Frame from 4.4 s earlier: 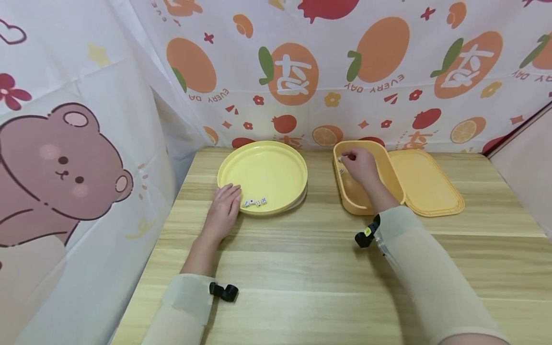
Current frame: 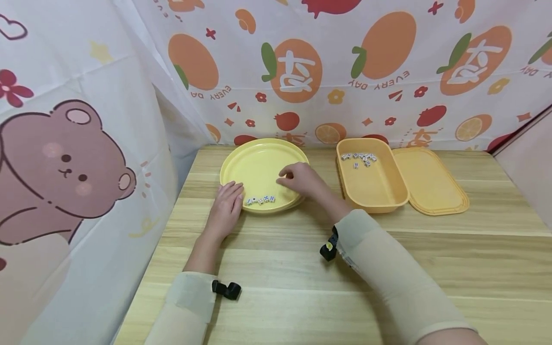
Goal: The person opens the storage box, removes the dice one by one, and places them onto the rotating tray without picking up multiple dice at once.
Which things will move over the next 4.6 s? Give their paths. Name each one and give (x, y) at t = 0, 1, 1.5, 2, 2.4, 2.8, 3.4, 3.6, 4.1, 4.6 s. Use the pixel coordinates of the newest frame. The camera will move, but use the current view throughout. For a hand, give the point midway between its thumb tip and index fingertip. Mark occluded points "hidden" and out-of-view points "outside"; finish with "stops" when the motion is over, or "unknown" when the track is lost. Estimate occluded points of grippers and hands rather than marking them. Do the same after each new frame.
small white die: (355, 166) (355, 166) (354, 166) (356, 163) (348, 154) (319, 159) (281, 192) stops
right hand: (264, 179) (337, 161) (339, 170) (341, 167) (332, 157) (302, 161) (266, 196) (265, 198) (265, 198) (292, 159)

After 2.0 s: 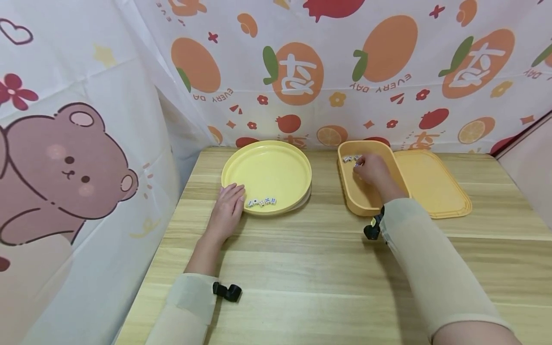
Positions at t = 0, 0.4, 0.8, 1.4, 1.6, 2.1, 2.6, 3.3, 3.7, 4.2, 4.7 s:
small white die: (357, 166) (349, 156) (320, 161) (282, 194) (281, 196) stops
right hand: (342, 169) (334, 159) (303, 163) (267, 198) (266, 200) (266, 199) (293, 161) (346, 161) (345, 168) stops

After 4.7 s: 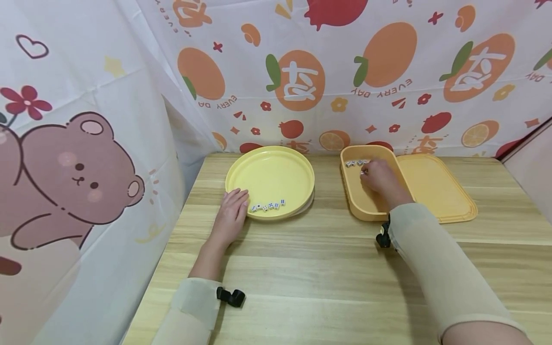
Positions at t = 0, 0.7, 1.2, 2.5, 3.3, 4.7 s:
small white die: (365, 170) (354, 154) (313, 168) (291, 198) stops
right hand: (349, 174) (340, 156) (298, 169) (277, 189) (339, 158) (350, 172)

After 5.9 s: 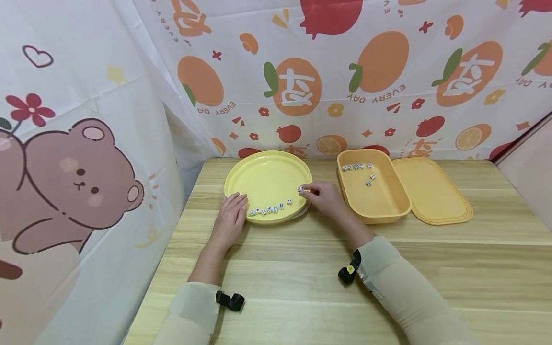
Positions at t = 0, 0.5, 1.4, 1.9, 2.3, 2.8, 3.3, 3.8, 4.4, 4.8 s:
small white die: (368, 183) (368, 183) (368, 183) hidden hidden hidden hidden hidden (331, 162) (287, 182)
right hand: (286, 191) (283, 195) (292, 184) (330, 169) (353, 179) (355, 187) (355, 189) (354, 188) (318, 167) (271, 184)

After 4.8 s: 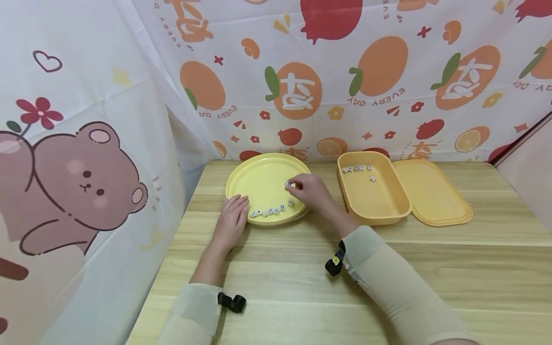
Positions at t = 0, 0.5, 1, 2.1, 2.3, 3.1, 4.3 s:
small white die: (288, 184) (275, 198) (278, 204) stops
small white die: (373, 178) (373, 178) (373, 178) hidden hidden hidden (288, 189)
right hand: (273, 186) (258, 198) (260, 198) (353, 177) (358, 186) (348, 187) (272, 189)

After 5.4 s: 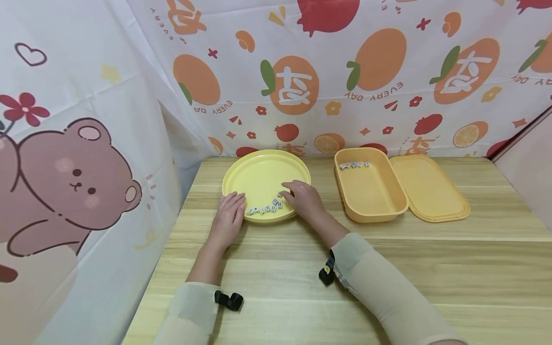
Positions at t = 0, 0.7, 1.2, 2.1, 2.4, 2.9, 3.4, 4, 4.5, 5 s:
small white die: (367, 164) (367, 164) (364, 168) (359, 175) (357, 170) (352, 162) (318, 163) (288, 187) (287, 195) (287, 195)
right hand: (266, 190) (311, 154) (348, 162) (343, 180) (345, 183) (337, 167) (301, 163) (271, 188) (272, 188) (283, 173)

